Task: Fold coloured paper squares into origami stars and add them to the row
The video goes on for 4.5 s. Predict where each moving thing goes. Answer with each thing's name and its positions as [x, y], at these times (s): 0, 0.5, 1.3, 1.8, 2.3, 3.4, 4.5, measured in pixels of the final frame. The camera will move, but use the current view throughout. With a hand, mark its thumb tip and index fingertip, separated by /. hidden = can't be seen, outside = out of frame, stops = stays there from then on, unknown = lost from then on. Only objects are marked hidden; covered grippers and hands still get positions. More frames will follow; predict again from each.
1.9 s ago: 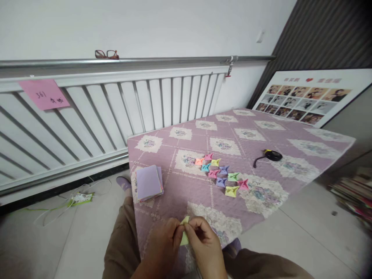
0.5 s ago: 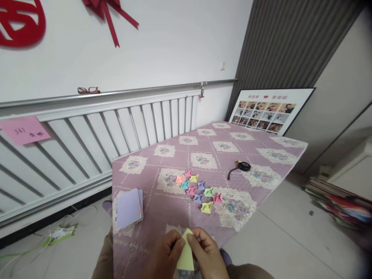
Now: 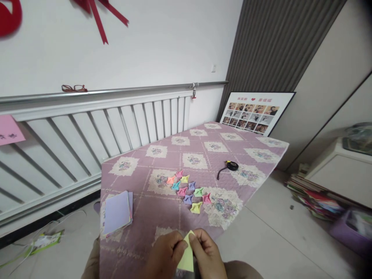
yellow origami paper: [187, 254] [179, 262] [154, 242] [157, 239] [157, 242] [159, 244] [158, 240]
left hand: [182, 241]/[179, 252] [176, 257]/[172, 263] [150, 238]/[154, 235] [156, 230]/[159, 226] [155, 238]/[159, 239] [158, 240]/[161, 240] [156, 241]/[161, 240]
right hand: [190, 232]/[191, 245] [185, 238]/[186, 252] [161, 247]/[162, 256] [162, 244]/[162, 251] [163, 244]/[159, 248] stops

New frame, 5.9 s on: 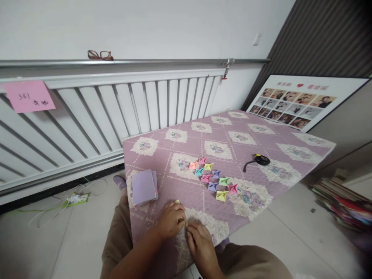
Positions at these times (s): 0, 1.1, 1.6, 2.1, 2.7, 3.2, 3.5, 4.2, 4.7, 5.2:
right hand: [191, 231]/[186, 228] [191, 231]/[188, 229] [192, 230]/[189, 226] [193, 226]/[192, 225] [192, 221]/[190, 223] [190, 221]/[189, 223] [190, 222]/[189, 220] [193, 227]/[192, 229] [190, 222]/[188, 224] [190, 218]/[189, 222]

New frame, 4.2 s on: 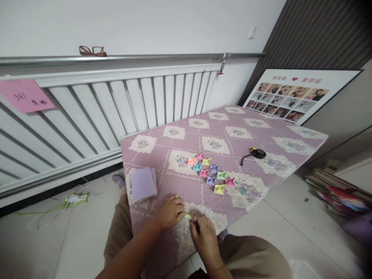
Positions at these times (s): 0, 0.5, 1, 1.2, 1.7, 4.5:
yellow origami paper: [187, 216] [186, 211] [187, 212] [185, 213] [187, 213] [184, 225]
left hand: [185, 214]/[186, 216] [184, 211]/[185, 214] [185, 211]/[187, 214] [185, 214]/[187, 215] [186, 214]/[186, 214] [189, 235]/[188, 233]
right hand: [193, 221]/[192, 222] [190, 215]/[188, 218] [190, 211]/[189, 216] [190, 211]/[190, 217] [191, 213]/[188, 212] [188, 219]/[190, 231]

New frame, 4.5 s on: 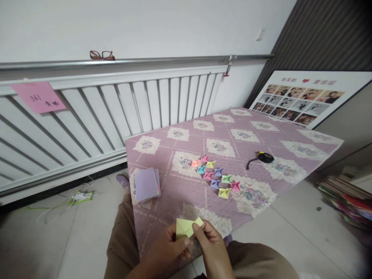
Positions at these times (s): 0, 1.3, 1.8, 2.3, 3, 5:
right hand: [192, 222]/[193, 234] [197, 233]/[195, 227] [197, 233]/[193, 231] [200, 236]/[194, 238] [198, 237]/[194, 234] [194, 226]/[197, 240]

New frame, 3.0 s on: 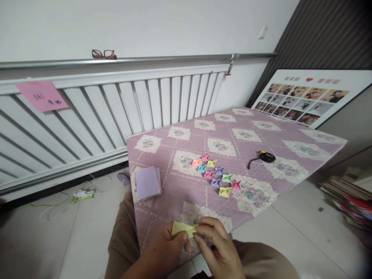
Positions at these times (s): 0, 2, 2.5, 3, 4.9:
yellow origami paper: [184, 229] [184, 226] [183, 215] stops
left hand: [190, 233]/[187, 250] [189, 231]/[188, 233] unknown
right hand: [199, 234]/[195, 231] [195, 223]/[198, 237] [197, 218]/[195, 230] [197, 220]/[194, 229] [194, 228]/[195, 241]

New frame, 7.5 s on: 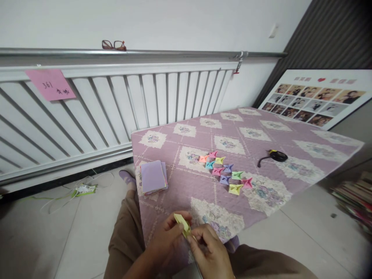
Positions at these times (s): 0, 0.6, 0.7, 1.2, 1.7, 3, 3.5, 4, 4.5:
yellow origami paper: [184, 225] [185, 228] [185, 228] [186, 230] [186, 231] [186, 226] [186, 225] [194, 232] [194, 233]
left hand: [185, 225]/[186, 216] [184, 227]/[186, 217] [185, 226]/[186, 216] [186, 227]/[188, 216] [187, 228]/[189, 218] [191, 231]/[192, 221] [192, 230]/[193, 220] [185, 241]/[195, 230] [192, 238]/[193, 239]
right hand: [189, 234]/[191, 242] [191, 235]/[192, 238] [191, 235]/[191, 240] [191, 232]/[192, 244] [190, 234]/[190, 243] [190, 236]/[189, 243] [193, 236]/[188, 236] [196, 228]/[198, 240] [198, 228]/[199, 240]

